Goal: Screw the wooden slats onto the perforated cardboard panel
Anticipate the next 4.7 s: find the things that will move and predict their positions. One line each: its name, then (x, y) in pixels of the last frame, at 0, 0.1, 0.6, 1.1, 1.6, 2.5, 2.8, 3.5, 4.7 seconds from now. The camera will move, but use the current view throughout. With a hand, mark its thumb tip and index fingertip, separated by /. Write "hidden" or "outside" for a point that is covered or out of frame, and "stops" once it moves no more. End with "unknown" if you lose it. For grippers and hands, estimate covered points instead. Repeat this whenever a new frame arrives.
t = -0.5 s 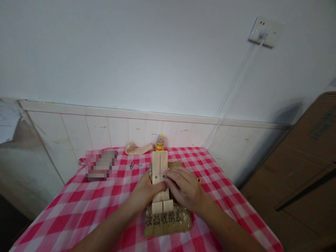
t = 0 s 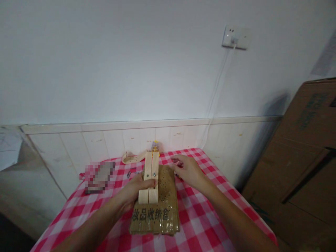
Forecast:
perforated cardboard panel with wooden slats: (156, 197) (152, 194) (154, 201) (153, 209) (153, 212) (154, 211) (155, 211) (154, 214) (152, 215)
yellow and black screwdriver: (181, 179) (181, 179) (182, 165) (150, 162) (149, 168) (85, 177) (83, 169) (144, 170) (145, 174)
left hand: (159, 182)/(161, 176) (157, 180)/(159, 173) (157, 185)/(160, 180) (157, 194)/(161, 185) (158, 197)/(163, 189) unknown
right hand: (170, 164)/(169, 159) (174, 166)/(174, 161) (185, 167)/(185, 167) (157, 161)/(162, 160) (159, 167)/(158, 162) (105, 180)/(101, 178) (102, 171)/(98, 169) (159, 167)/(159, 156) (158, 173)/(161, 160)

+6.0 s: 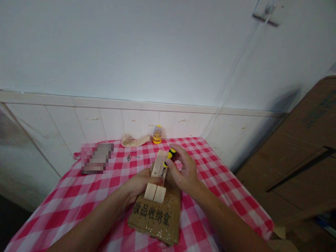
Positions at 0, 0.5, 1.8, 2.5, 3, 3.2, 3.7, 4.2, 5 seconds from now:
yellow and black screwdriver: (169, 157) (170, 157) (178, 158) (177, 159) (172, 157) (171, 156) stops
left hand: (167, 183)/(168, 177) (167, 183)/(169, 177) (169, 185)/(173, 169) (168, 184)/(171, 170) (167, 182)/(169, 171) (167, 181)/(169, 171) (166, 181)/(166, 175) stops
right hand: (168, 159)/(169, 145) (168, 158)/(169, 144) (176, 161)/(183, 147) (173, 161)/(182, 149) (172, 163)/(174, 145) (170, 162)/(173, 144) (168, 160)/(171, 144) stops

